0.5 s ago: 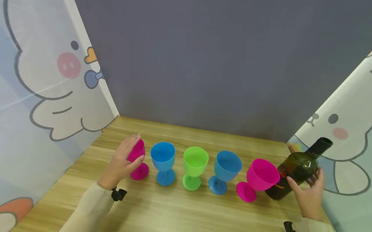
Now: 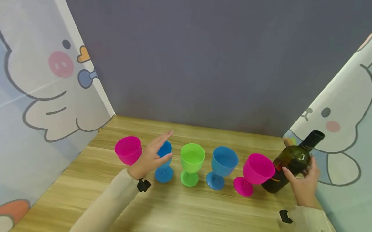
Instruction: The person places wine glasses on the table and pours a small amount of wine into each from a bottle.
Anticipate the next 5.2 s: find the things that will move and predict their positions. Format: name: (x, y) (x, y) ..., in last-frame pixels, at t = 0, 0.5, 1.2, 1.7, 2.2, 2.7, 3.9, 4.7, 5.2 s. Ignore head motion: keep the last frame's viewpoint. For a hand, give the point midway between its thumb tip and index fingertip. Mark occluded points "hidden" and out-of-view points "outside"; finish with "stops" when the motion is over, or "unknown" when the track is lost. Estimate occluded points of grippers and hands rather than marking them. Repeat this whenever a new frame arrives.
left hand: (172, 144) (199, 148) (249, 170) (260, 175) (261, 171) (259, 169) (262, 166) stops
right hand: (304, 163) (307, 161) (305, 160) (301, 157) (303, 157) (300, 159) (291, 162) (291, 160) (293, 159)

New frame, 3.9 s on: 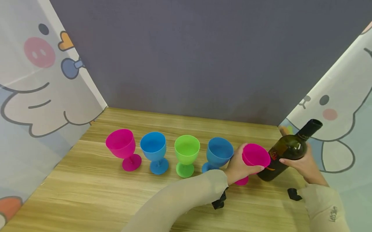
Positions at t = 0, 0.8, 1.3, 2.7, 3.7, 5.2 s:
dark green wine bottle: (286, 153) (286, 153) (286, 152) (285, 153) (290, 155) (306, 165)
right hand: (289, 152) (289, 150) (291, 149) (292, 151) (296, 151) (308, 164)

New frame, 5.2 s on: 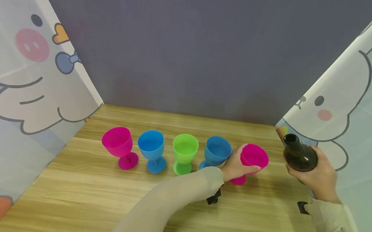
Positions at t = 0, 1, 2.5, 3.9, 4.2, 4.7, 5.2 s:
dark green wine bottle: (303, 161) (323, 171) (329, 172) (330, 172) (330, 172) (328, 171) (328, 168)
right hand: (305, 160) (319, 167) (317, 168) (313, 165) (313, 167) (312, 165) (312, 163)

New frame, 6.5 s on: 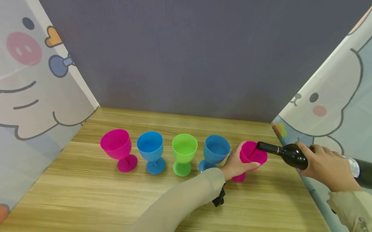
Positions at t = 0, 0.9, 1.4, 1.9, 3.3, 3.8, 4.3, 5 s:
dark green wine bottle: (323, 162) (323, 162) (323, 161) (323, 161) (320, 162) (317, 163) (315, 166) (306, 169)
right hand: (300, 159) (307, 158) (308, 157) (308, 158) (306, 159) (303, 159) (302, 161) (295, 165)

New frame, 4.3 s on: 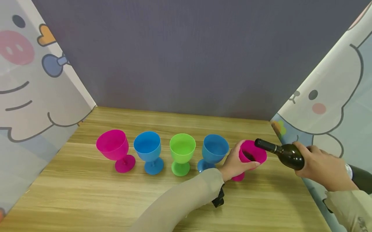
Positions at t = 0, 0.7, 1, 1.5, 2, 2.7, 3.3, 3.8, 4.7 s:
dark green wine bottle: (317, 164) (307, 167) (302, 170) (298, 169) (296, 167) (296, 168) (303, 163) (295, 164) (290, 159)
left hand: (256, 153) (250, 155) (247, 161) (238, 168) (219, 180) (204, 167) (208, 156) (213, 144) (215, 145)
right hand: (303, 160) (296, 164) (295, 165) (294, 163) (293, 163) (301, 162) (312, 159) (303, 161) (291, 156)

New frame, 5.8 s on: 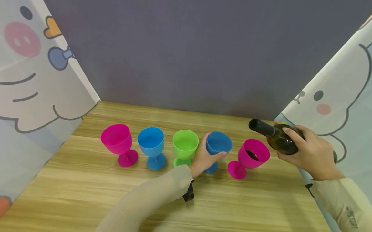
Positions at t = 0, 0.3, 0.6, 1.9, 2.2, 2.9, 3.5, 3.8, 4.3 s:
dark green wine bottle: (293, 142) (294, 140) (293, 137) (283, 136) (284, 135) (285, 136) stops
right hand: (288, 141) (285, 138) (282, 135) (266, 137) (267, 137) (266, 137) (263, 138) (265, 139) (267, 141)

